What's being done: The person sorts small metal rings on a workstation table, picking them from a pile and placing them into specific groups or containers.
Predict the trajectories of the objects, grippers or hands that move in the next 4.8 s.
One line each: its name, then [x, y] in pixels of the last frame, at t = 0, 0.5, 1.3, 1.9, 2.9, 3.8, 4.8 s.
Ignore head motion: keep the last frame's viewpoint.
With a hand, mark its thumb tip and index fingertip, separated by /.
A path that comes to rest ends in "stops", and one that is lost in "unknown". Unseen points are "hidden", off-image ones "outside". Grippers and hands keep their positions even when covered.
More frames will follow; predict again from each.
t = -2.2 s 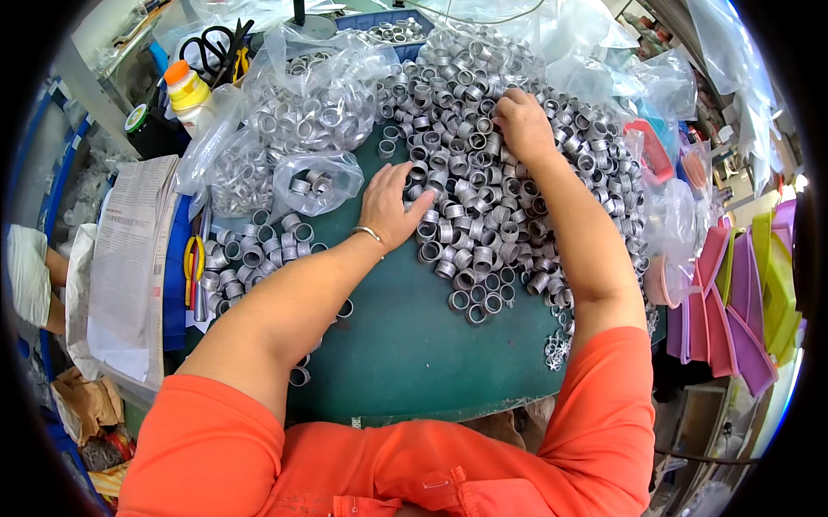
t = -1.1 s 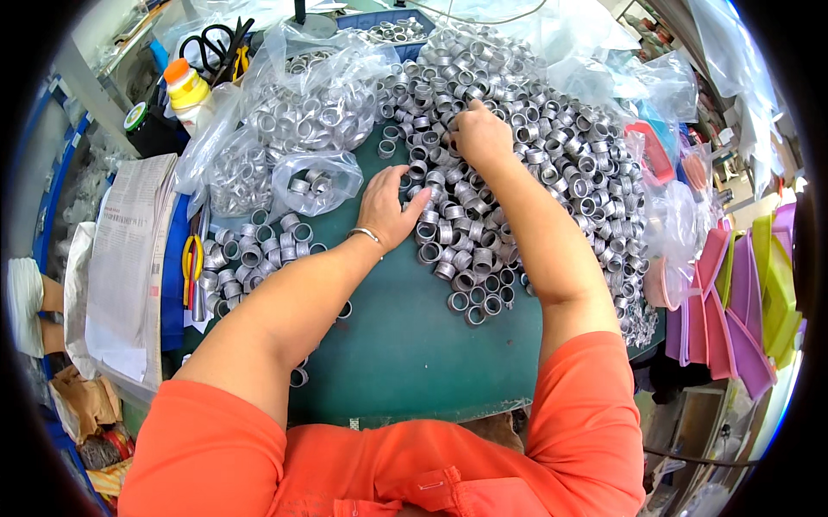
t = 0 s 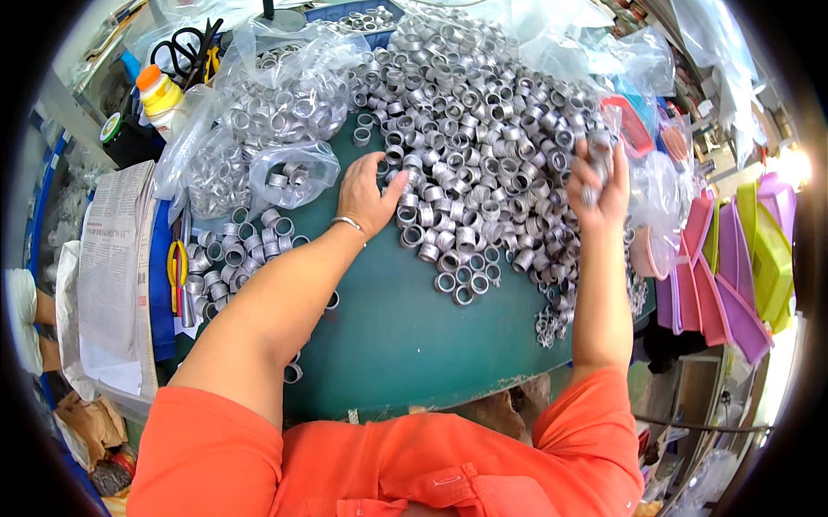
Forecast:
handful of small metal rings: [595, 165] [520, 400] hidden hidden hidden hidden hidden
left hand: [403, 176]/[381, 154] [399, 168]/[378, 149] [380, 119]/[376, 123] [404, 164]/[382, 154] [442, 263]/[417, 232] [423, 257]/[422, 239] [419, 330]/[419, 325]
right hand: [612, 149]/[592, 138] [509, 402]/[516, 403] [442, 262]/[461, 223] [404, 216]/[415, 196] [546, 291]/[539, 285] [490, 275]/[495, 268] [465, 321]/[484, 298]

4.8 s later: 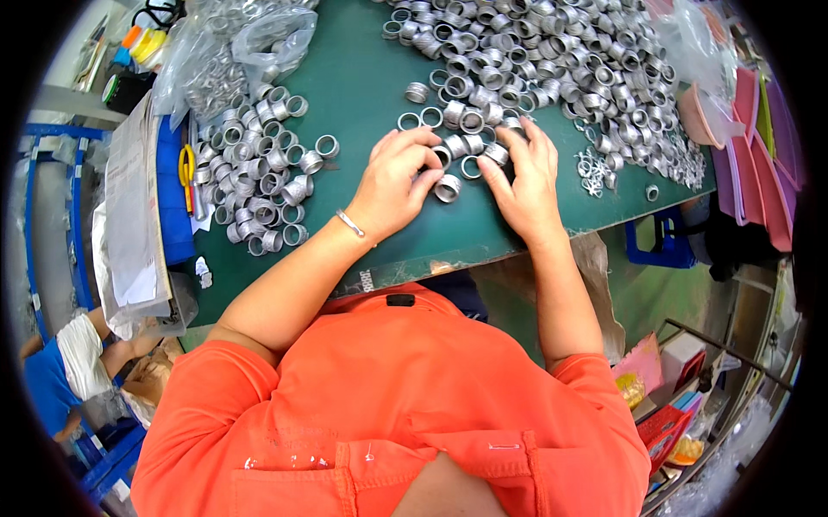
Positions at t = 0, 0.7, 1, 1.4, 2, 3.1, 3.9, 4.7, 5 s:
silver metal ring: [440, 156] [439, 150] [440, 150] [519, 227] hidden hidden hidden hidden hidden
silver metal ring: hidden [452, 113] [484, 131] [537, 220] hidden hidden hidden hidden hidden
silver metal ring: [448, 189] [448, 189] [448, 189] [448, 189] [448, 189] [448, 189] [434, 208] [440, 199] [440, 199]
silver metal ring: hidden hidden hidden hidden hidden hidden [478, 120] [596, 254] hidden
left hand: [435, 174]/[433, 166] [435, 166]/[428, 128] [440, 167]/[430, 151] [477, 214]/[475, 206] [425, 100]/[419, 87] [448, 193]/[434, 132] [431, 225]/[429, 214] [388, 169]/[391, 158] [432, 154]/[411, 110]
right hand: [489, 162]/[507, 133] [462, 118]/[453, 107] [474, 151]/[476, 134] [516, 242]/[532, 210] [575, 243]/[579, 227] [509, 284]/[509, 280] [483, 120]/[486, 112] [600, 257]/[600, 245] [572, 230]/[579, 211]

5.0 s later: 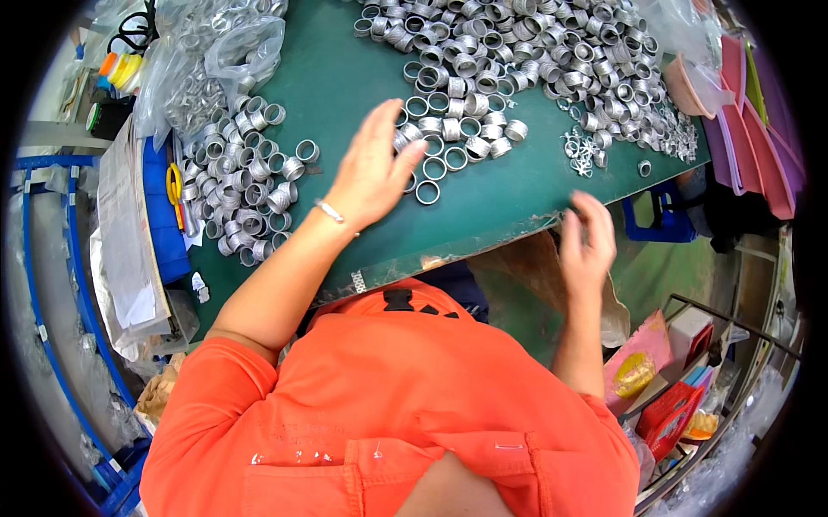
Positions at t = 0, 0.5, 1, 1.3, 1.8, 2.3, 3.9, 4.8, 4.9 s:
left hand: [417, 147]/[393, 104] [454, 208]/[431, 126] outside outside outside outside outside outside outside
right hand: [567, 216]/[573, 196] [444, 198]/[459, 145] [412, 56]/[409, 17] outside outside outside outside outside outside

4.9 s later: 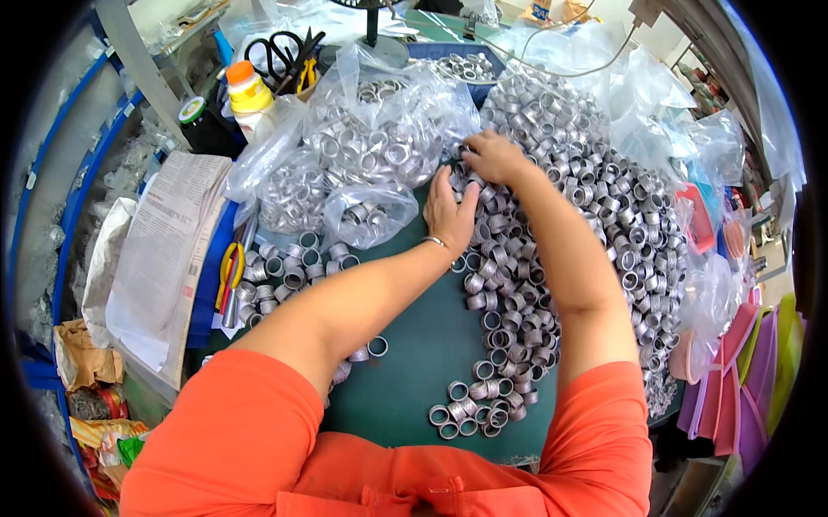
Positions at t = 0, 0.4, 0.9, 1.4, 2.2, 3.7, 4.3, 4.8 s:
left hand: [473, 187]/[446, 167] [459, 185]/[431, 170] [457, 196]/[435, 177] [553, 295]/[560, 245] [485, 314]/[459, 277] [477, 188]/[489, 185] [474, 483]/[489, 479] unknown
right hand: [465, 154]/[467, 144] [441, 165]/[454, 148] [454, 198]/[454, 187] [551, 278]/[550, 259] [461, 432]/[515, 400] [493, 429]/[504, 419] [507, 464]/[508, 455] [473, 477]/[475, 476]

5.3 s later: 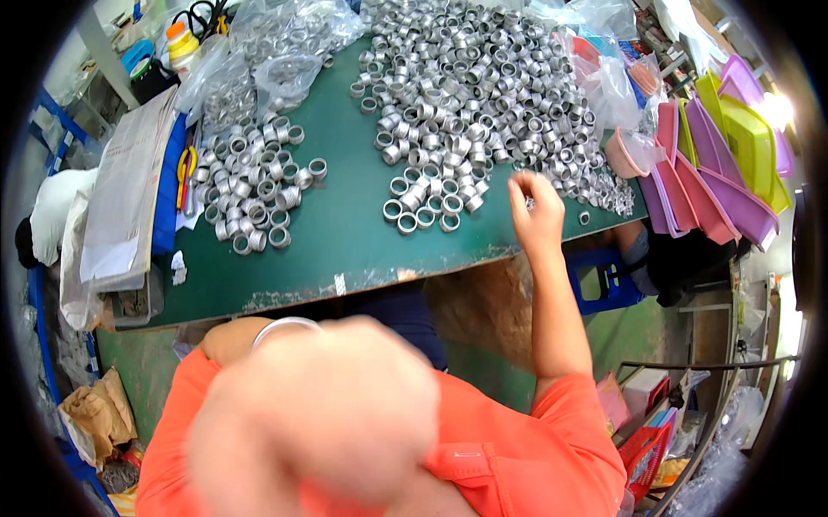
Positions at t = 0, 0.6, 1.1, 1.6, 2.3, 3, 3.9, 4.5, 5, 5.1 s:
silver metal ring: hidden hidden hidden [391, 211] [417, 273] [410, 272] hidden hidden hidden hidden
left hand: [378, 487]/[347, 492] [421, 226]/[413, 176] [415, 230]/[410, 187] [399, 239]/[398, 196] [410, 271]/[407, 242] [394, 271]/[397, 258] [399, 275]/[399, 269] [390, 261]/[387, 254] [154, 368]/[148, 364] [148, 417]/[144, 418]
right hand: [510, 183]/[512, 182] [492, 94]/[492, 91] [544, 200]/[546, 208] [502, 245]/[507, 235] [421, 289]/[448, 248] [404, 289]/[435, 247] [498, 268]/[504, 254] [447, 213]/[457, 197] [437, 215]/[454, 189] [435, 211]/[451, 184]

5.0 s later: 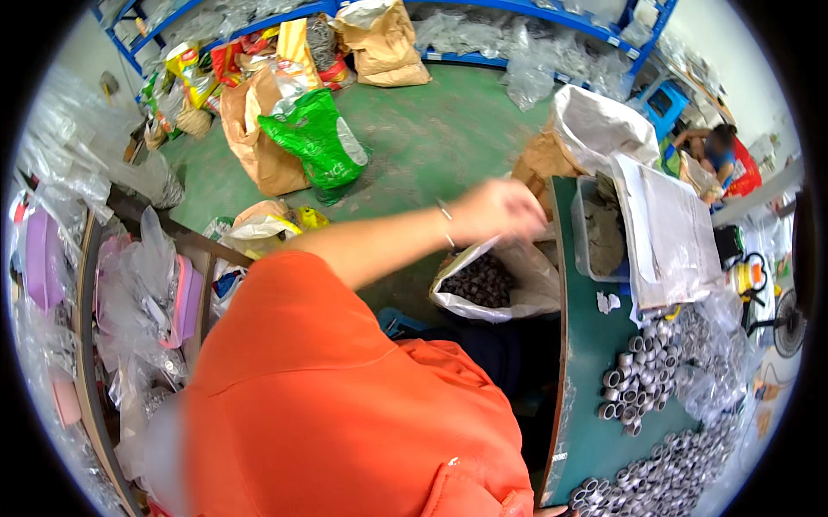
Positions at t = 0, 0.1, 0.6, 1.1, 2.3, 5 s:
yellow and white sack: [274, 230] [274, 230] [274, 230] [274, 230] [295, 229] [284, 238]
left hand: [523, 234]/[524, 222] [431, 157]/[427, 146] [325, 165]/[312, 156] [329, 180]/[316, 166] [289, 242]/[291, 243] [249, 238]/[249, 236]

